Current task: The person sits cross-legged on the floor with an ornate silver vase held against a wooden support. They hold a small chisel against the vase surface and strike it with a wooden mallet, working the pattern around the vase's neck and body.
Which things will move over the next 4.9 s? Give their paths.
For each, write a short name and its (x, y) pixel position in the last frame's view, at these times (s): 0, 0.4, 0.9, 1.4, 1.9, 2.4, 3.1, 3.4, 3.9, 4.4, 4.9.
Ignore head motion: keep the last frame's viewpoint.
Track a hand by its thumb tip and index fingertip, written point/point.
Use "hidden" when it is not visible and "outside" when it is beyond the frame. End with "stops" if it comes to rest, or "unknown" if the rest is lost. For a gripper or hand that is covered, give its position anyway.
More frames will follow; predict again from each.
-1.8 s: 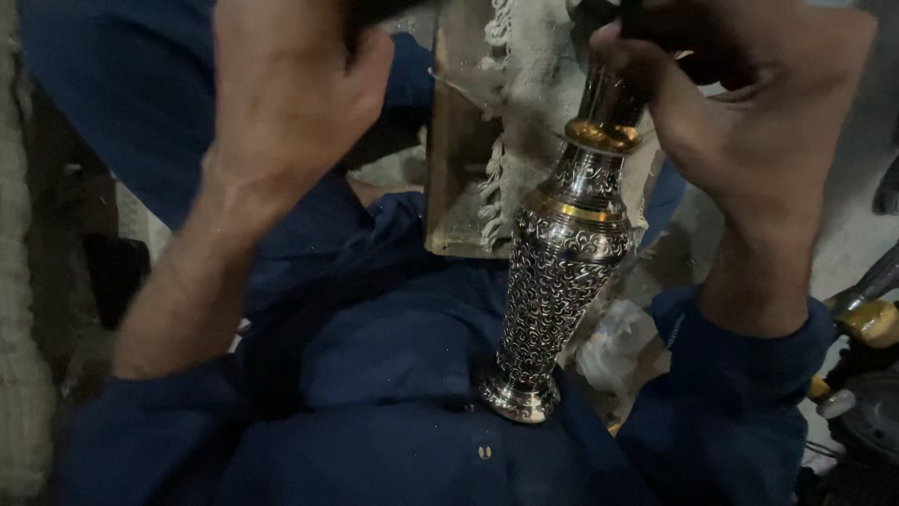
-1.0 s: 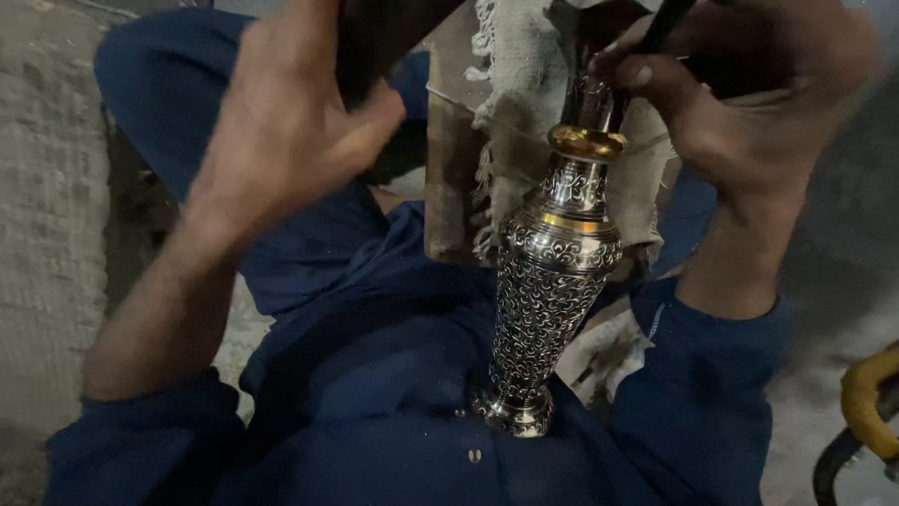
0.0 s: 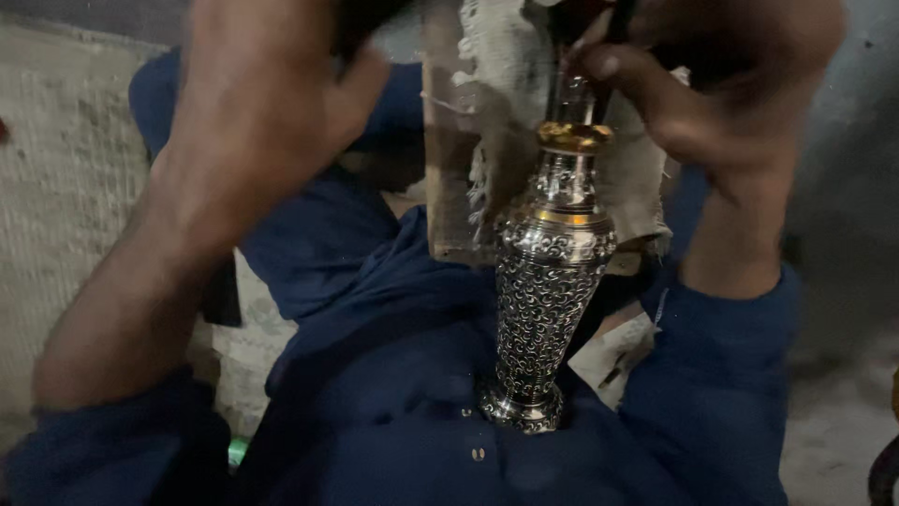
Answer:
wooden mallet: (362, 17) outside outside outside outside outside outside outside outside outside outside
small metal chisel: (617, 28) (604, 25) (594, 32) (604, 11) (613, 19) (622, 27) (620, 31) (616, 29) (609, 37) (618, 36) (599, 22)
left hand: (342, 38)/(348, 19) (321, 14)/outside outside (326, 21)/outside (291, 40)/outside (315, 40)/outside outside outside outside outside outside
right hand: (610, 57)/(629, 12) (607, 57)/outside (598, 63)/outside (585, 47)/outside (583, 56)/outside (606, 63)/outside (607, 56)/outside (599, 62)/outside (597, 59)/outside (609, 55)/outside (583, 60)/outside

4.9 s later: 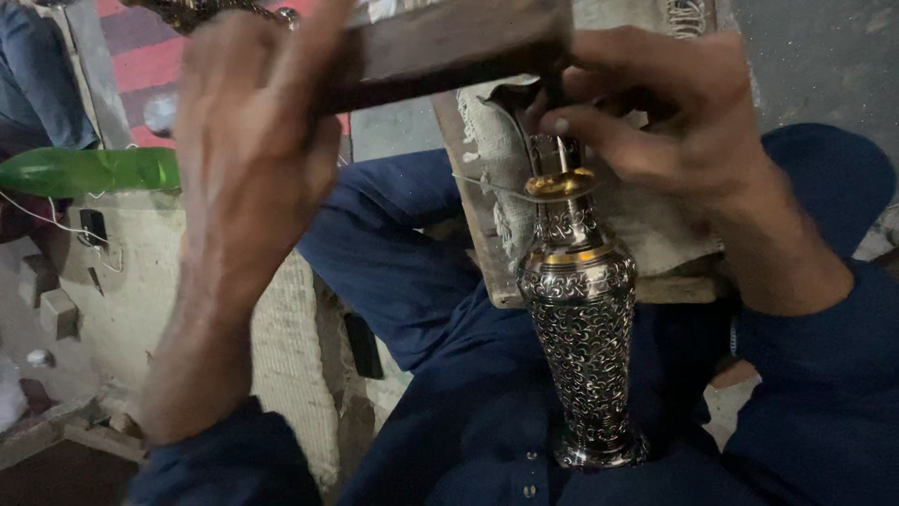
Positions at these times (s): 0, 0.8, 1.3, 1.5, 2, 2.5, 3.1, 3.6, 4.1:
ornate silver vase: (577, 284) (577, 284) (600, 273) (586, 276) stops
wooden mallet: (393, 59) (433, 296) (433, 296) (433, 296) (433, 296) (406, 200) (328, 161) (345, 146) (358, 127)
small metal chisel: (553, 91) hidden hidden hidden (524, 99) (541, 89) (554, 82) (550, 90) (550, 92)
left hand: (316, 125)/(329, 27) (453, 197)/(444, 147) (650, 10)/outside (603, 30)/outside (449, 231)/(449, 199) (451, 256)/(431, 194) (406, 178)/(340, 121) (394, 165)/(350, 105) (385, 153)/(338, 87)
right hand: (560, 120)/(561, 57) outside/(644, 471) outside/(725, 458) (778, 274)/(791, 195) (541, 124)/(513, 82) (572, 113)/(544, 79) (582, 105)/(560, 64) (584, 113)/(561, 74) (589, 118)/(563, 75)

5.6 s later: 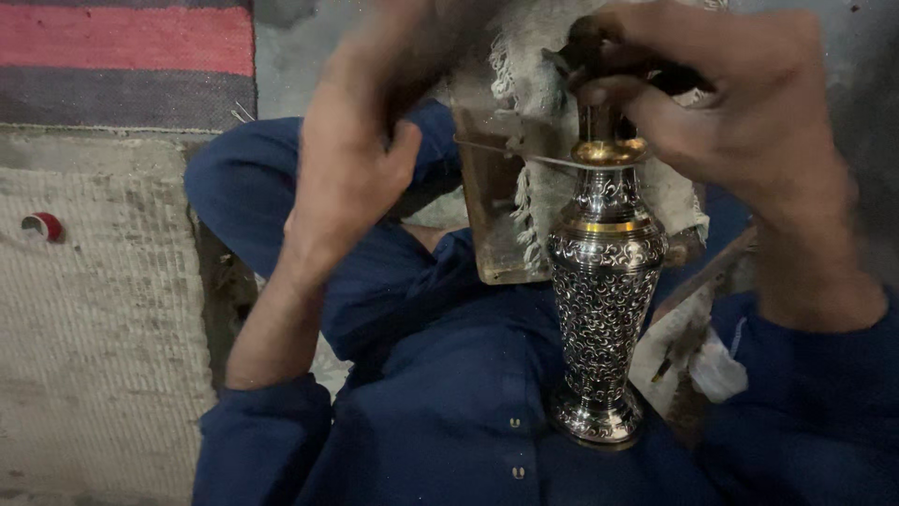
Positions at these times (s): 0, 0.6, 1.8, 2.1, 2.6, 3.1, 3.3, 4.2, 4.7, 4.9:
wooden mallet: (414, 63) (305, 130) (505, 28) (529, 22) (518, 7) outside outside (400, 162) (410, 185) (414, 195)
small metal chisel: (590, 59) (655, 56) (629, 63) (622, 71) (633, 72) (633, 72) (644, 69) (752, 59) (816, 53) (839, 75)
left hand: (395, 113)/(374, 21) (442, 182)/(392, 94) (407, 83)/outside (394, 72)/outside (390, 45)/outside (380, 26)/outside (383, 38)/outside (379, 223)/(387, 152) (664, 59)/outside (751, 0)/outside
right hand: (614, 80)/(604, 35) (652, 77)/(669, 44) (626, 94)/(665, 26) (627, 101)/(647, 58) (631, 94)/(645, 64) (631, 96)/(651, 57) (638, 91)/(657, 39) (737, 66)/(730, 49) (793, 78)/(839, 42) (808, 104)/(847, 79)

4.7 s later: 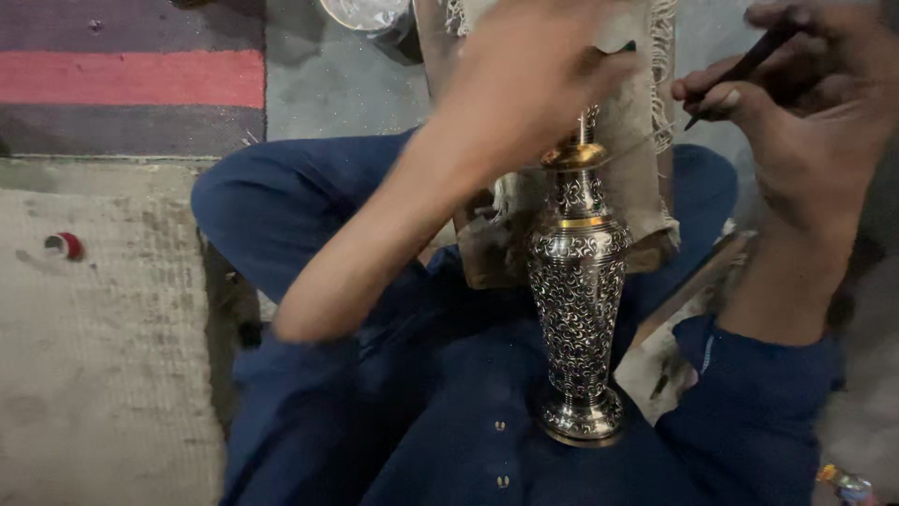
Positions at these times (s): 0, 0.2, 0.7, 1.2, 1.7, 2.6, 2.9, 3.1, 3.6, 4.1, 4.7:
wooden mallet: (394, 189) (398, 197) (407, 219) (407, 219) (384, 177) (416, 92) (422, 84) (426, 80) (376, 71) (432, 75) (415, 84)
small metal chisel: (744, 65) (766, 82) (606, 83) (570, 73) (581, 79) (577, 73) (577, 73) (576, 73) (576, 78) (574, 84) (546, 76)
left hand: (613, 74)/(616, 6) (679, 21)/outside (584, 53)/(579, 24) (459, 118)/(457, 79) (420, 240)/(397, 174) (405, 138)/(398, 71) (400, 126)/(394, 59) (392, 116)/(387, 50) (389, 102)/(381, 43) (386, 111)/(393, 41) (382, 119)/(382, 64)
right hand: (730, 87)/(761, 54) (743, 108)/(772, 84) (626, 94)/(623, 48) (584, 95)/(568, 57) (597, 100)/(595, 77) (600, 103)/(603, 69) (600, 100)/(599, 63) (587, 97)/(589, 57) (578, 100)/(581, 73) (581, 101)/(570, 71) (563, 99)/(548, 60)

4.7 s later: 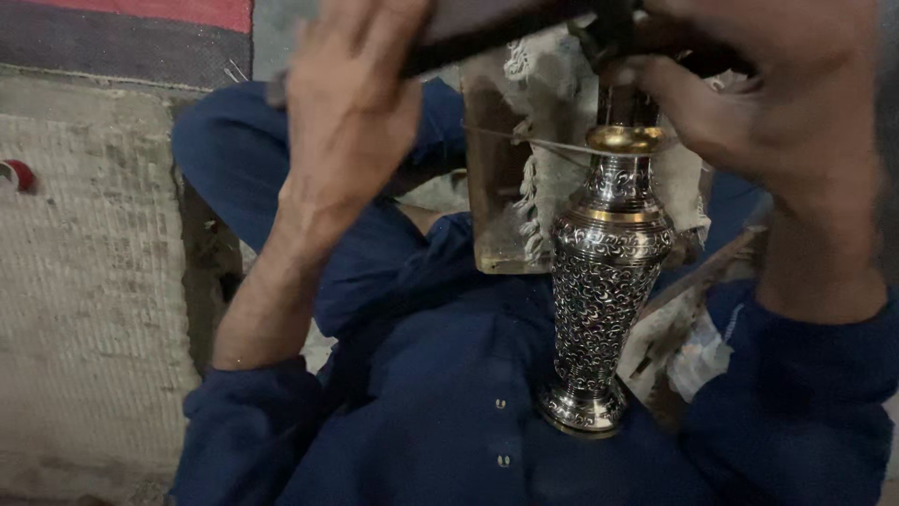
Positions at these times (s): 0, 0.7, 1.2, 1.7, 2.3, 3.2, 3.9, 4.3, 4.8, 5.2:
wooden mallet: (464, 31) (405, 53) (478, 18) outside outside outside outside outside (448, 240) (449, 245)
small metal chisel: (615, 37) (691, 46) (670, 43) (669, 38) (662, 44) (663, 53) (688, 31) (638, 39) (828, 96) (843, 83)
left hand: (402, 66)/outside (455, 152)/(423, 58) (405, 90)/outside (408, 38)/outside (406, 3)/outside outside outside (391, 27)/outside (434, 253)/(445, 190) (741, 5)/outside
right hand: (628, 68)/(624, 16) (661, 90)/(684, 42) (651, 77)/(688, 28) (645, 76)/outside (643, 84)/(687, 7) (653, 74)/(678, 41) (666, 60)/outside (638, 71)/(670, 9) (801, 110)/(845, 78) (815, 98)/(871, 55)

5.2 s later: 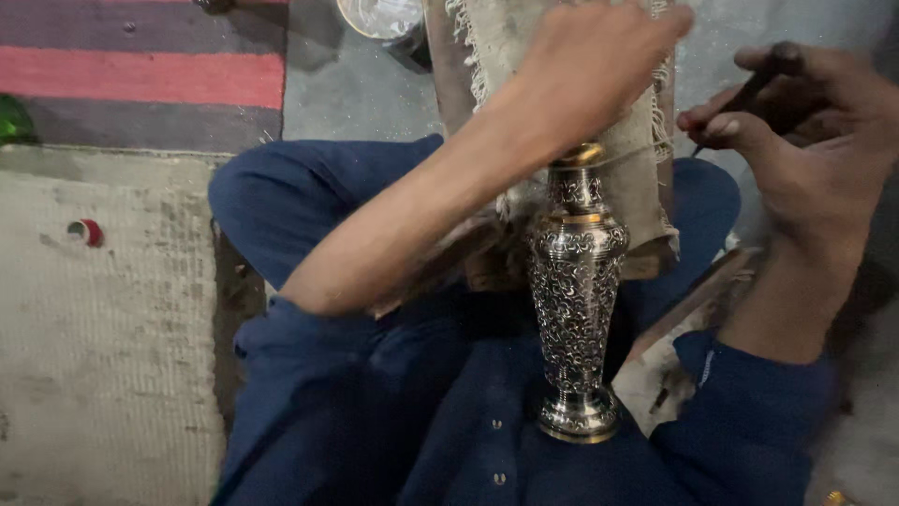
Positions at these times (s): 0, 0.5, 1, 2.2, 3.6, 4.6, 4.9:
wooden mallet: (441, 264) (441, 264) (435, 259) (406, 82) (434, 56) (408, 87) (415, 58)
small metal chisel: (742, 98) (653, 80) (564, 74) (574, 72) (577, 77) (607, 71) (596, 71)
left hand: (653, 50)/(672, 2) (608, 65)/outside (425, 295)/(431, 254) (400, 115)/(396, 59) (398, 103)/(396, 36) (388, 149)/(377, 68) (386, 112)/(377, 31)
right hand: (725, 113)/(755, 74) (640, 102)/(650, 55) (572, 93)/(559, 49) (584, 96)/(583, 59) (583, 97)/(568, 56) (602, 103)/(616, 55) (594, 93)/(614, 44)

